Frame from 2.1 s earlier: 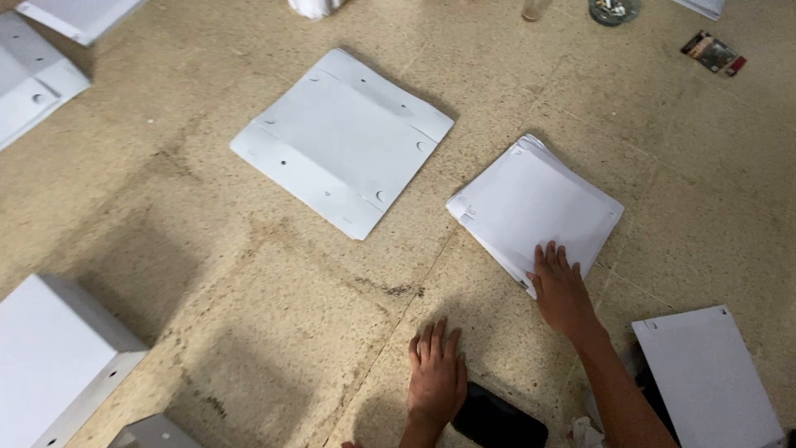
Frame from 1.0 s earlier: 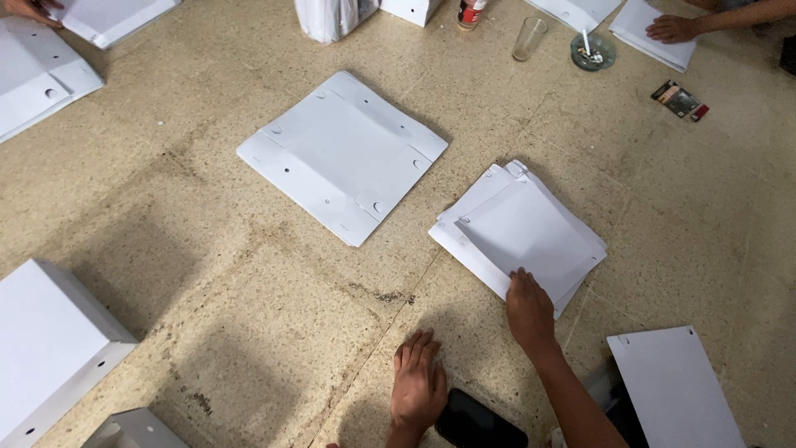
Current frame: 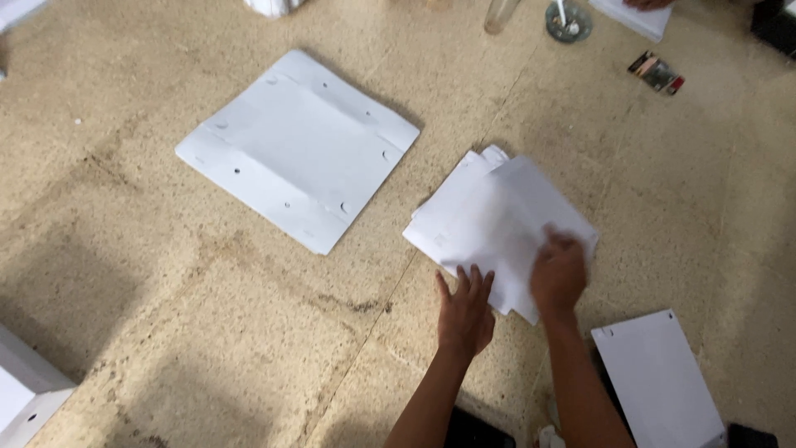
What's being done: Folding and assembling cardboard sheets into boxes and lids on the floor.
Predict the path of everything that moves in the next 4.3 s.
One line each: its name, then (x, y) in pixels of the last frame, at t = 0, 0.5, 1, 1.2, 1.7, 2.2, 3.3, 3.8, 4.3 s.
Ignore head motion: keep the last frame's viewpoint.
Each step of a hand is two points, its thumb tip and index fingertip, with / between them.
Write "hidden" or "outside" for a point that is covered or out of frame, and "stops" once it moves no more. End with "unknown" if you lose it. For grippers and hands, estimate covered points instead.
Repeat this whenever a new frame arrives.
shallow cardboard lid, white outside and grey inside: (537, 234) (426, 263) outside outside outside (242, 444) (258, 437) (209, 433) (223, 438)
left hand: (485, 312)/(489, 276) outside/(284, 429) outside outside outside outside outside outside outside
right hand: (551, 250)/(548, 232) (467, 317)/(469, 290) (341, 423)/(334, 372) (339, 415)/(329, 404) (371, 399)/(361, 399) (346, 430)/(340, 424) (339, 395)/(329, 370) outside outside

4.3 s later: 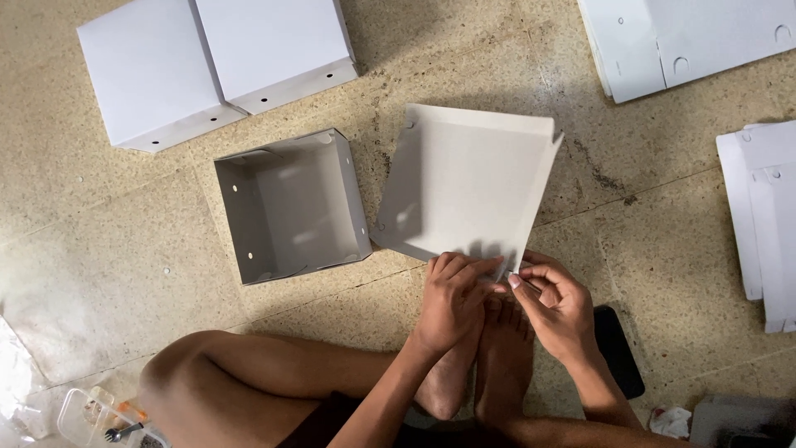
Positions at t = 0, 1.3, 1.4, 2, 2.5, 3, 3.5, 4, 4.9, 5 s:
shallow cardboard lid, white outside and grey inside: (466, 189) (447, 185) (444, 183) (467, 223) (438, 249) (441, 249) (435, 250) (435, 249) (430, 255) (432, 258)
left hand: (506, 290)/(500, 258) (496, 270)/(497, 262) (487, 277)/(499, 261) (499, 282)/(497, 259) (533, 245)/(528, 233) (522, 271)/(523, 260) (527, 273)/(527, 270) (514, 253)/(517, 251) (503, 246)/(499, 226) (512, 251)/(512, 239)
right hand: (516, 283)/(521, 281) (501, 281)/(498, 273) (496, 294)/(494, 275) (536, 248)/(561, 214) (518, 282)/(534, 246) (530, 269)/(537, 256) (525, 270)/(535, 262) (524, 265)/(534, 257) (511, 264)/(524, 246) (520, 261)/(526, 244)

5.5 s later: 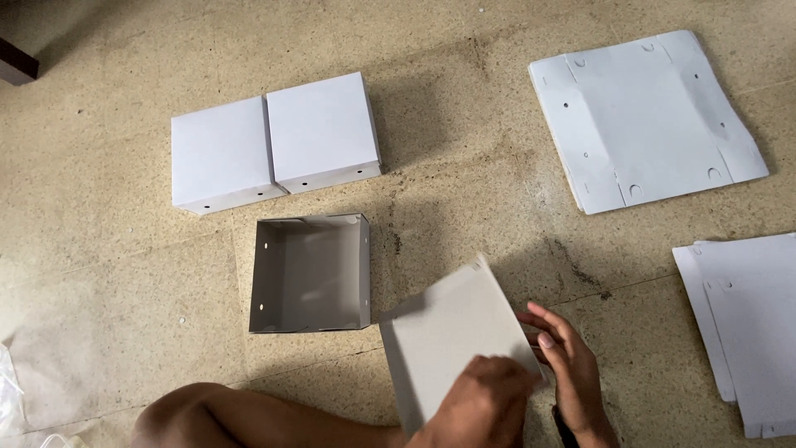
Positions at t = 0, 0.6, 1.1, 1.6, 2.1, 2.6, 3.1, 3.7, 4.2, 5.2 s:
shallow cardboard lid, white outside and grey inside: (458, 348) (470, 347) (454, 366) (455, 368) (456, 366) (461, 367) (461, 368) (476, 381) (469, 383) (487, 275)
left hand: (522, 400)/(540, 389) (406, 319)/(377, 281) (395, 299)/(395, 291) (397, 302)/(394, 295) (399, 306)/(396, 300) (402, 303)/(399, 296) (399, 297)/(412, 297) (397, 291)/(417, 293) (394, 303)/(418, 295) (409, 291)/(399, 264)
right hand: (541, 340)/(531, 308) (534, 333)/(541, 299) (519, 332)/(513, 306) (506, 305)/(508, 306) (504, 299)/(513, 298) (509, 306)/(513, 300) (505, 307)/(507, 302) (545, 307)/(530, 308) (537, 324)/(518, 321) (552, 334)/(554, 322)

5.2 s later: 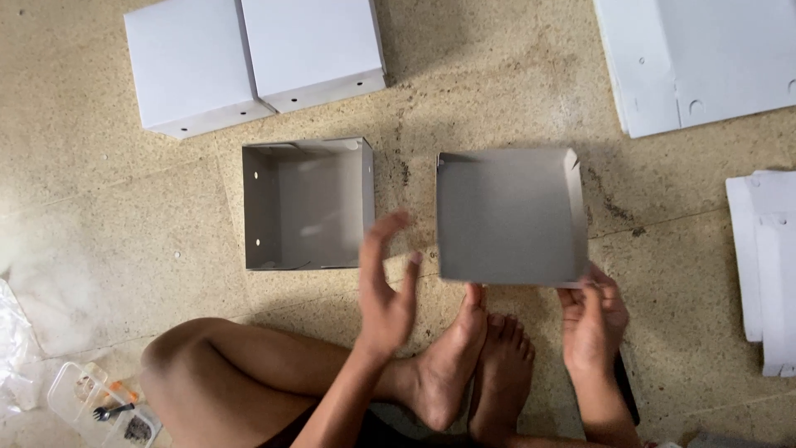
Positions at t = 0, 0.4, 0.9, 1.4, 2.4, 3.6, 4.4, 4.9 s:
shallow cardboard lid, white outside and grey inside: (511, 217) (475, 205) (458, 207) (448, 210) (467, 298) (447, 309) (441, 320) (447, 297)
left hand: (420, 253)/(408, 219) (493, 300)/(495, 272) (491, 286)/(493, 271) (494, 288)/(494, 281) (508, 368)/(521, 370) (499, 271)/(506, 266) (502, 269)/(508, 263) (532, 303)/(535, 293)
right hand: (583, 287)/(587, 273) (511, 282)/(516, 283) (514, 283)/(508, 284) (511, 278)/(497, 281) (534, 268)/(546, 234) (514, 272)/(515, 269) (506, 286)/(511, 270) (538, 298)/(543, 286)

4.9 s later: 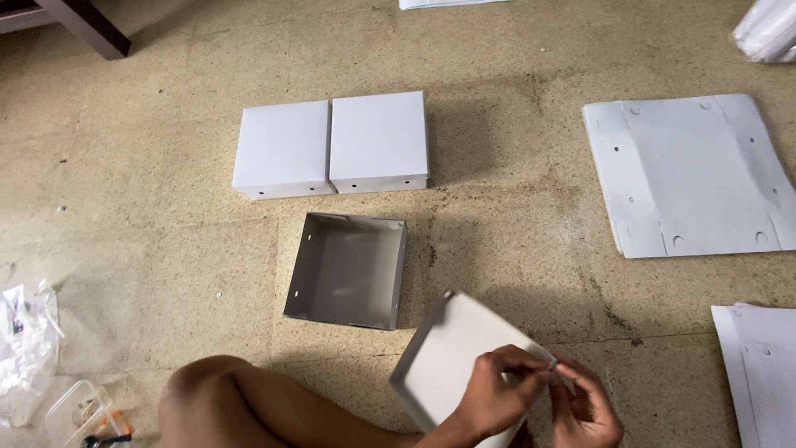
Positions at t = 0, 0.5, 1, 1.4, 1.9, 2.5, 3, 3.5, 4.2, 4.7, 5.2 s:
shallow cardboard lid, white outside and grey inside: (466, 367) (483, 336) (493, 319) (490, 299) (489, 301) (499, 295) (506, 318) (510, 310) (515, 329) (509, 320) (508, 324)
left hand: (545, 382)/(549, 374) (531, 425)/(543, 409) (453, 365)/(426, 315) (441, 348)/(424, 309) (439, 349)/(423, 315) (448, 311)/(461, 315) (430, 305)/(425, 291) (467, 345)/(451, 305) (456, 316)/(466, 319) (493, 395)/(447, 313) (466, 365)/(443, 304)
right hand: (550, 386)/(556, 374) (548, 378)/(554, 343) (550, 365)/(558, 336) (541, 371)/(552, 341) (539, 372)/(547, 350) (545, 390)/(548, 361) (557, 370)/(577, 344) (541, 387)/(573, 352) (559, 393)/(601, 345) (549, 391)/(580, 355) (573, 372)/(565, 348)

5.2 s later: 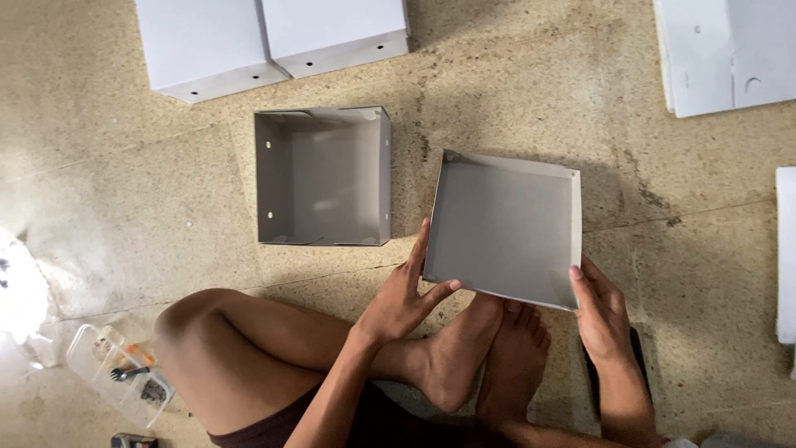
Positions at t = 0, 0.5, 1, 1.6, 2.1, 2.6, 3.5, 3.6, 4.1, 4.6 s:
shallow cardboard lid, white outside and grey inside: (505, 229) (559, 170) (477, 127) (360, 62) (315, 145) (350, 164) (289, 173) (264, 182) (234, 185) (242, 197)
deep cardboard box base with side holes: (323, 177) (323, 177) (338, 178) (334, 178) (339, 198) (342, 190) (312, 172) (285, 184) (259, 173) (262, 195)
left hand: (458, 286)/(425, 217) (294, 237)/(252, 209) (330, 234)/(288, 203) (318, 236)/(295, 202) (322, 218)/(291, 190) (328, 221)/(297, 186) (304, 229)/(318, 223) (264, 251)/(261, 202) (255, 267)/(240, 219) (275, 269)/(245, 221)
right hand: (578, 271)/(568, 244) (658, 231)/(661, 178) (525, 113)/(545, 71) (420, 62)/(402, 16) (366, 189)/(341, 170) (389, 241)/(372, 229) (338, 257)/(321, 224) (331, 256)/(311, 230) (319, 241)/(299, 217) (309, 249)/(307, 212)

